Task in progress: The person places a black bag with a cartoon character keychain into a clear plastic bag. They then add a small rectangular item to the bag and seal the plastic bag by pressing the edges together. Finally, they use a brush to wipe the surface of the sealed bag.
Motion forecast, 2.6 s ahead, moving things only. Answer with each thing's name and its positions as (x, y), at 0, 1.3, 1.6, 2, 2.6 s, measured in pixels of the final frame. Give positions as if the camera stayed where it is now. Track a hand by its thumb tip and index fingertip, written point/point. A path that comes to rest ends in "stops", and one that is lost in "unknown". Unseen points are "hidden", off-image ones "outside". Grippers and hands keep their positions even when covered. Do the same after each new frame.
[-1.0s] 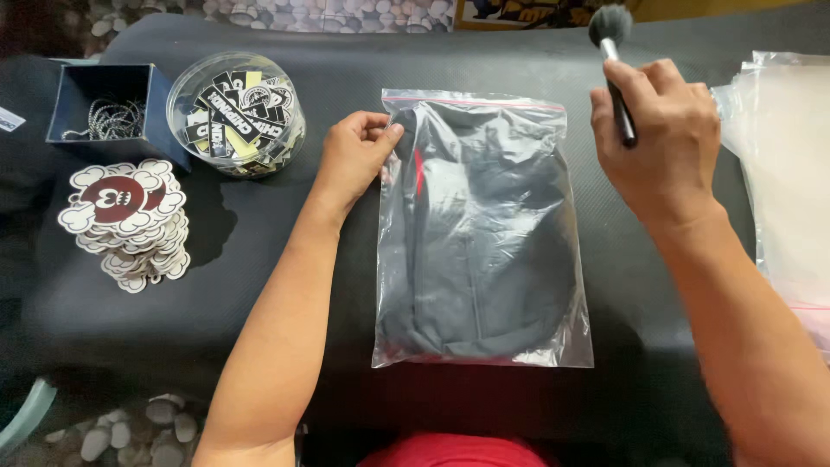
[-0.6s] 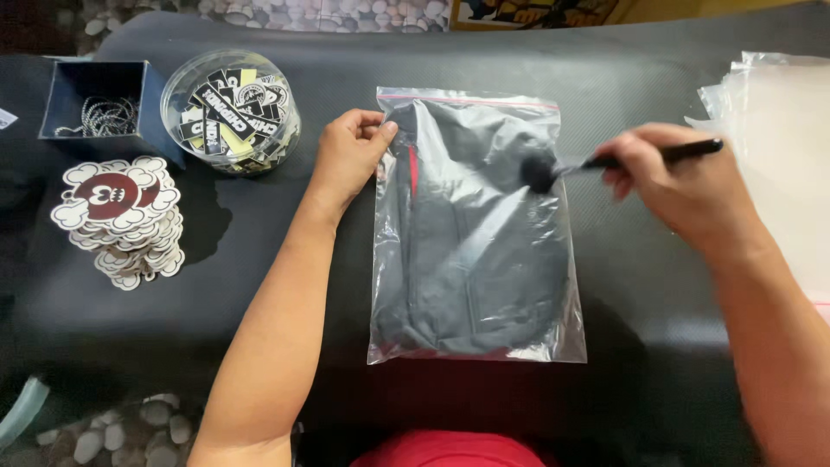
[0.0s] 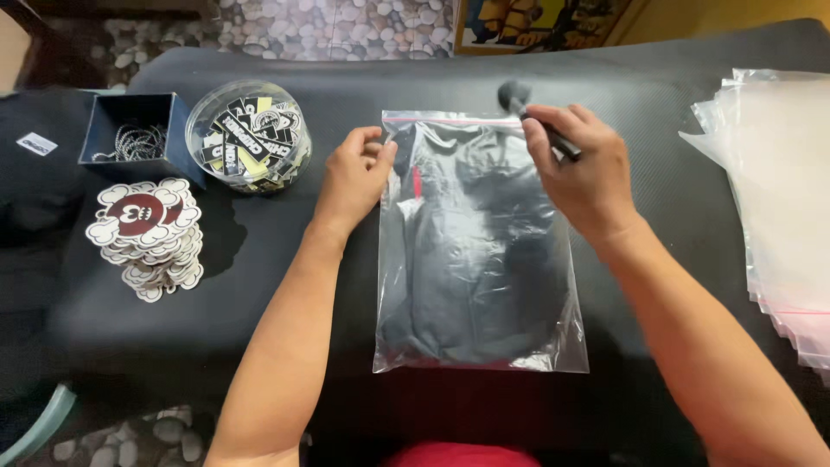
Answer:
clear zip bag containing black bag: (477, 244) (480, 246) (518, 236) (610, 219) (430, 230)
black makeup brush: (539, 123) (622, 255) (649, 228) (716, 140) (504, 144)
left hand: (391, 147)/(378, 136) (409, 176)/(398, 173) (416, 177)/(406, 170) (421, 173)/(417, 174) (386, 153)/(364, 174)
right hand: (521, 135)/(516, 131) (556, 216)/(577, 238) (605, 185)/(613, 197) (630, 105)/(662, 126) (444, 94)/(456, 121)

